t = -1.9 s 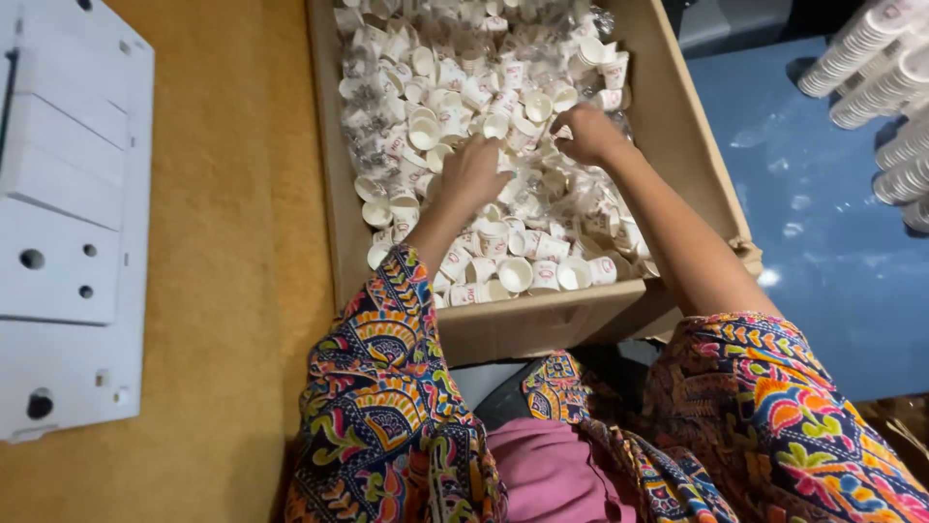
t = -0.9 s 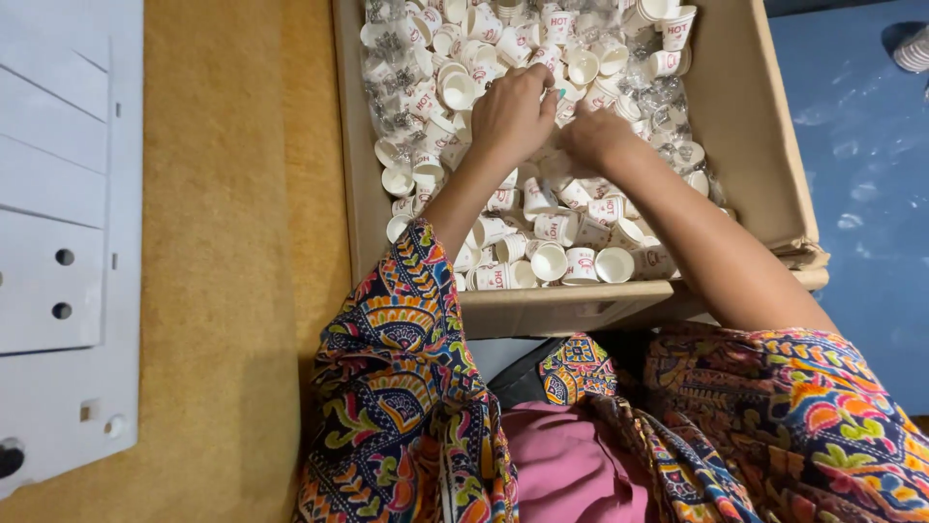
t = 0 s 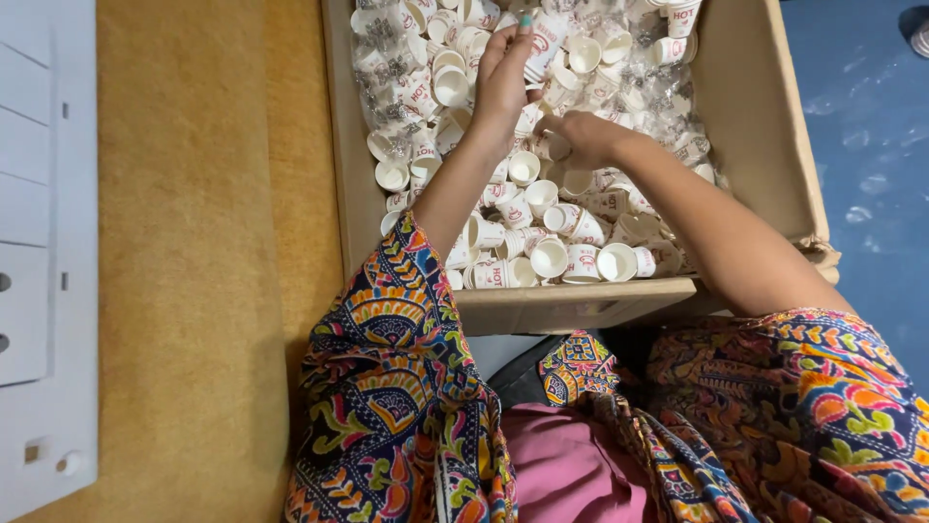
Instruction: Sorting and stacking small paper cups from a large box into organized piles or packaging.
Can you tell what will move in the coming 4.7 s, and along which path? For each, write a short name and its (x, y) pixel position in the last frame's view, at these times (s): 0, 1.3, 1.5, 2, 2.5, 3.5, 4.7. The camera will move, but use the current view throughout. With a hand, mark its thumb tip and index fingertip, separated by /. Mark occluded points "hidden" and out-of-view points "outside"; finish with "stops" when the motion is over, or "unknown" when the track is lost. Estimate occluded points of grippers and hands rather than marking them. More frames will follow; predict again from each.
stack of white paper cups: (541, 46) (570, 78) (563, 85) (557, 60) (578, 81) (585, 80) (588, 102)
few nested paper cups: hidden (602, 87) (611, 53) hidden hidden hidden hidden
left hand: (525, 32)/(534, 34) (561, 59)/(568, 64) (566, 61)/(571, 59) (548, 33)/(567, 56) (578, 55)/(583, 86) (586, 60)/(591, 74) (595, 81)/(601, 86)
right hand: (556, 172)/(540, 130) (602, 120)/(610, 93) (594, 83)/(599, 21) (591, 45)/(573, 56) (573, 131)/(573, 107) (631, 23)/(624, 22) (619, 43)/(642, 19)

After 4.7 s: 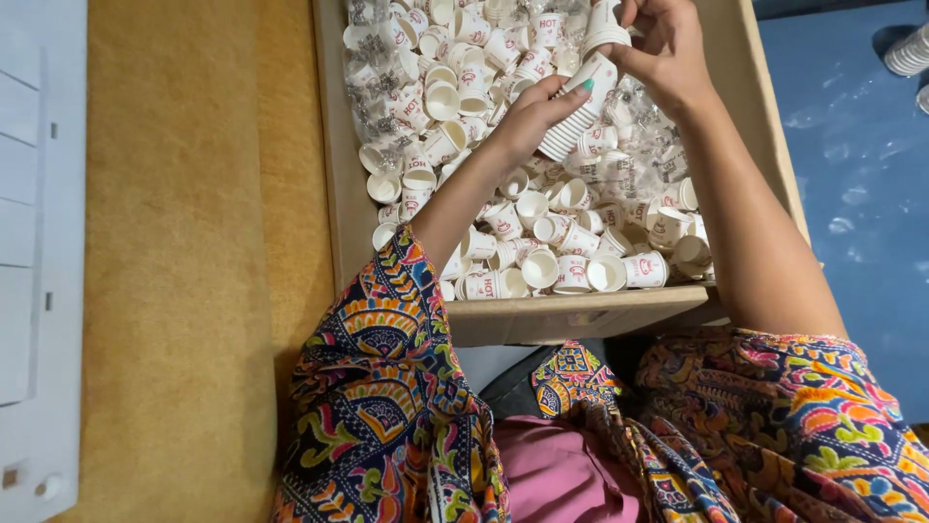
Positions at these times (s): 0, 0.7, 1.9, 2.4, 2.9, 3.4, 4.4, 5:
stack of white paper cups: (578, 109) (544, 73) (567, 91) (558, 85) (562, 113) (563, 86) (562, 79) (569, 79)
left hand: (584, 87)/(591, 92) (544, 40)/(552, 48) (576, 73)/(550, 42) (566, 67)/(544, 44) (575, 104)/(558, 67) (568, 76)/(551, 44) (562, 68)/(545, 30) (567, 76)/(553, 35)
right hand: (607, 51)/(629, 27) (597, 50)/(586, 39) (631, 9)/(619, 13) (570, 129)/(577, 111) (605, 77)/(590, 2) (580, 146)/(582, 132) (642, 7)/outside (585, 100)/(586, 83)

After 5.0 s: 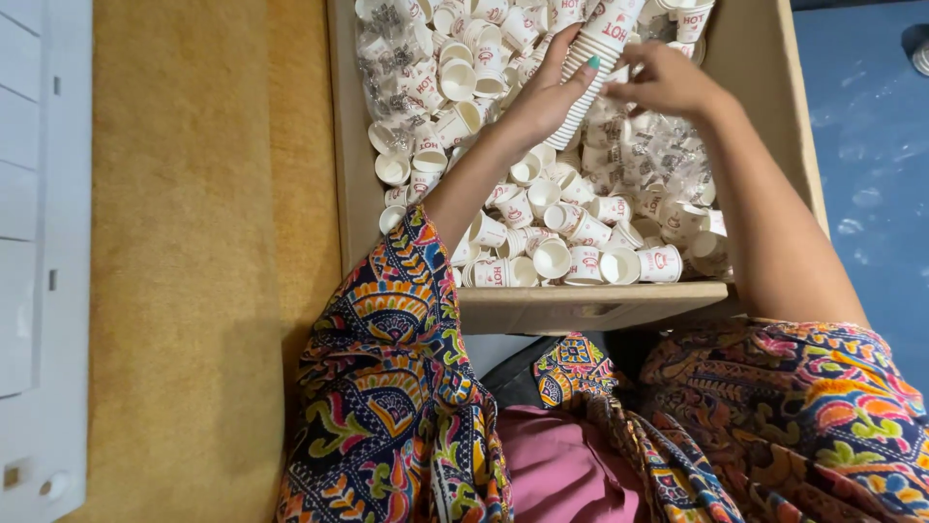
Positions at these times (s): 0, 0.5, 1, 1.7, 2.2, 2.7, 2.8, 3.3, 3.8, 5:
stack of white paper cups: (592, 70) (597, 76) (589, 60) (592, 58) (622, 72) (622, 67) (619, 63) (632, 62) (920, 205) outside
clear printed plastic sleeve: (668, 157) (668, 157) (668, 157) (668, 157) (668, 157) (668, 157) (668, 157) (676, 142) outside outside
left hand: (591, 66)/(578, 22) (596, 84)/(589, 23) (593, 59)/(582, 1) (591, 57)/outside (615, 84)/(622, 21) (615, 73)/(617, 5) (614, 67)/(611, 4) (618, 73)/(620, 7) (858, 225)/(876, 140) outside
right hand: (607, 92)/(608, 74) (631, 73)/(602, 11) (567, 163)/(567, 161) (562, 143)/(562, 130) outside unknown

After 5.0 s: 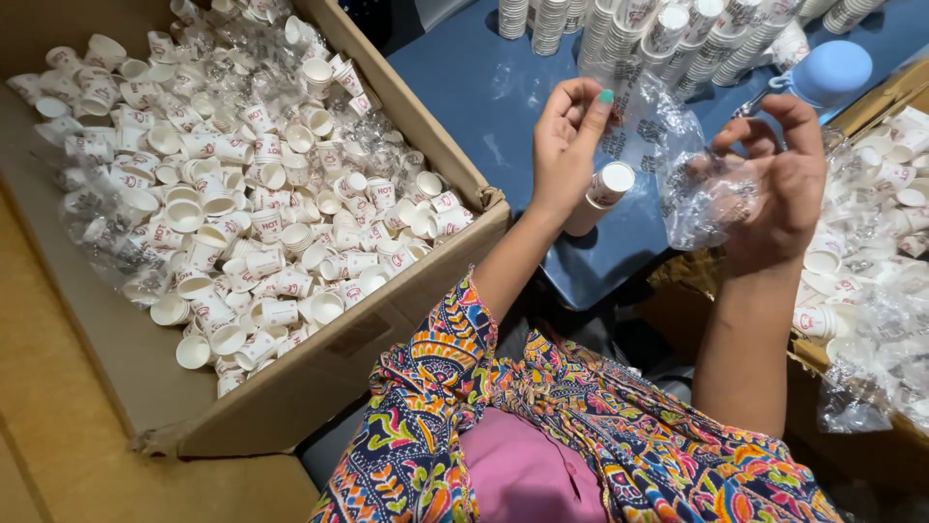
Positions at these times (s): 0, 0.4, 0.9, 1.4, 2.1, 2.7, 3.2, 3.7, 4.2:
stack of white paper cups: (601, 196) (601, 196) (601, 196) (601, 196) (605, 198) (609, 196) (643, 264) (592, 260) (606, 258)
clear printed plastic sleeve: (685, 163) (724, 206) (719, 154) (668, 170) (613, 190) (617, 189) (646, 267) (588, 259) (601, 258)
left hand: (606, 98)/(603, 95) (651, 133)/(658, 128) (620, 127)/(626, 144) (588, 153)/(583, 165) (566, 195)/(553, 202) (568, 190)/(564, 192) (571, 190)/(573, 190) (580, 195)/(586, 199) (566, 184)/(572, 199)
right hand: (744, 159)/(762, 103) (691, 132)/(677, 132) (685, 149)/(674, 130) (642, 164)/(643, 150) (609, 206)/(612, 202) (598, 200)/(584, 197) (622, 184)/(605, 194) (631, 168)/(616, 178) (631, 181)/(625, 186)

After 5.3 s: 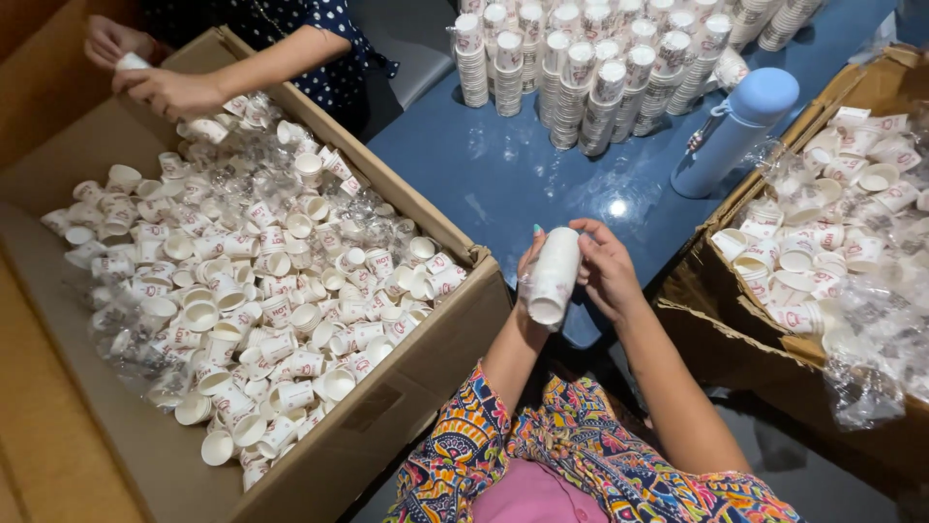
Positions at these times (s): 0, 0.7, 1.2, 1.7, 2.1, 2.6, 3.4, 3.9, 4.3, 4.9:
stack of white paper cups: (553, 276) (590, 242) (561, 190) (552, 113) (546, 185) stops
clear printed plastic sleeve: (553, 276) (587, 240) (561, 190) (552, 113) (546, 185) stops
stack of white paper cups: hidden hidden hidden hidden hidden hidden (370, 325) (334, 313) (345, 313) (359, 314)
left hand: (536, 229)/(567, 240) (564, 251)/(547, 215) (569, 217)/(538, 187) (559, 153)/(524, 124) (564, 150)/(515, 124) (514, 296)/(501, 260) (365, 335)/(371, 322) (327, 304)/(332, 297) (329, 307)/(331, 300) (352, 307)/(357, 297)
right hand: (588, 231)/(572, 228) (595, 227)/(587, 220) (580, 229)/(587, 219) (573, 160)/(590, 146) (571, 160)/(582, 159) (551, 184)/(554, 200) (424, 305)/(412, 306) (352, 324)/(349, 314) (426, 334)/(403, 319) (353, 282)/(366, 271)

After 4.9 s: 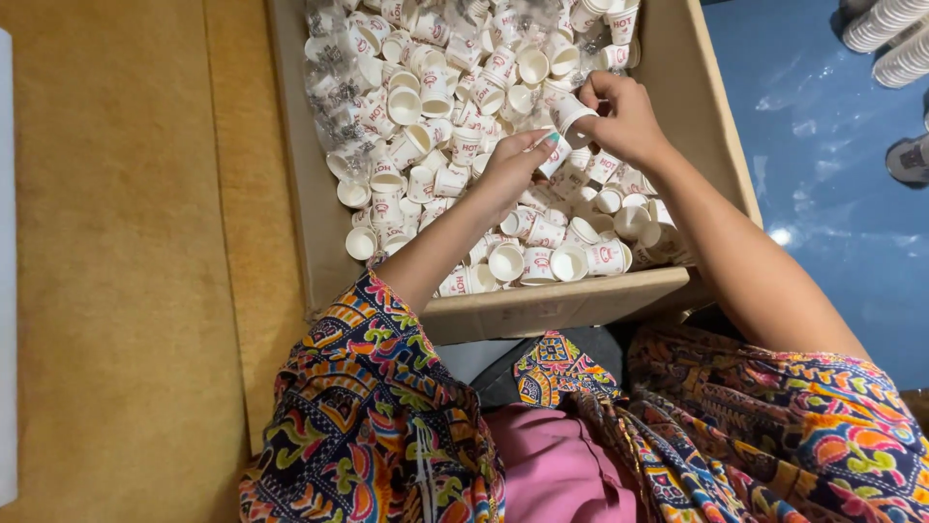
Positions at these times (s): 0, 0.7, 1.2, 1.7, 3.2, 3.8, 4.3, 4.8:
stack of white paper cups: (550, 153) (529, 111) (533, 126) (534, 127) (402, 66) (417, 62) (429, 57) (482, 49)
left hand: (552, 142)/(557, 133) (512, 109)/(509, 101) (522, 119)/(524, 104) (521, 116)/(527, 109) (372, 52)/(376, 36) (393, 40)/(403, 35) (410, 30)/(420, 31) (464, 36)/(470, 30)
right hand: (581, 117)/(604, 114) (575, 133)/(558, 121) (589, 123)/(573, 111) (581, 196)/(563, 166) (414, 226)/(402, 197) (480, 230)/(460, 205) (524, 161)/(520, 137) (480, 215)/(463, 184)

